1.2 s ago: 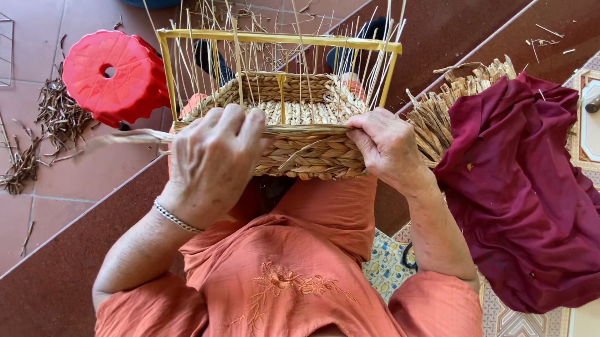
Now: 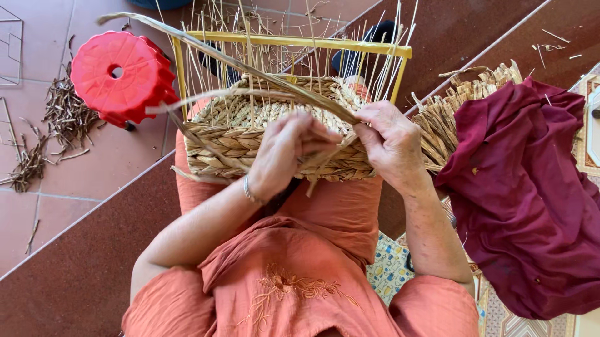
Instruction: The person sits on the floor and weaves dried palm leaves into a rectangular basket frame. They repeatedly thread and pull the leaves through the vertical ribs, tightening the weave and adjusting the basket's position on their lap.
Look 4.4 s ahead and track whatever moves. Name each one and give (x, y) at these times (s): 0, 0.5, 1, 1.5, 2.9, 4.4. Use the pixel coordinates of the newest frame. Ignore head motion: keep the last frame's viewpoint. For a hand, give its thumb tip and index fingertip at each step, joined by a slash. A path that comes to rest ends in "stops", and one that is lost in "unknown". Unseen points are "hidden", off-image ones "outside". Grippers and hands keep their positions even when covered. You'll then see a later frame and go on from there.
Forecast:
dried palm leaf strands: (277, 84) (223, 121) (240, 151) (248, 119) (269, 155) (219, 110)
left hand: (312, 117)/(322, 124) (288, 141)/(289, 127) (306, 163)/(308, 152) (312, 129)/(317, 101) (226, 158)/(218, 127) (273, 140)/(266, 113)
right hand: (355, 125)/(356, 113) (345, 123)/(351, 126) (343, 139)/(335, 126) (343, 128)/(339, 123) (324, 118)/(333, 107) (311, 129)/(310, 125)

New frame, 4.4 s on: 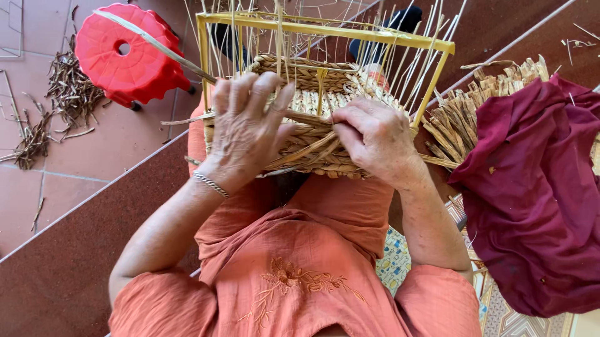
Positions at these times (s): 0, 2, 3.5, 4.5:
woven basket with yellow frame: (312, 105) (303, 101) (316, 95) (318, 94)
dried palm leaf strands: (239, 98) (238, 111) (276, 42) (396, 79)
left hand: (294, 132)/(290, 104) (68, 73)/(43, 54) (311, 131)/(322, 119) (294, 99)/(298, 64)
right hand: (336, 123)/(335, 119) (341, 110)/(348, 100) (336, 102)/(345, 92) (339, 99)/(343, 93)

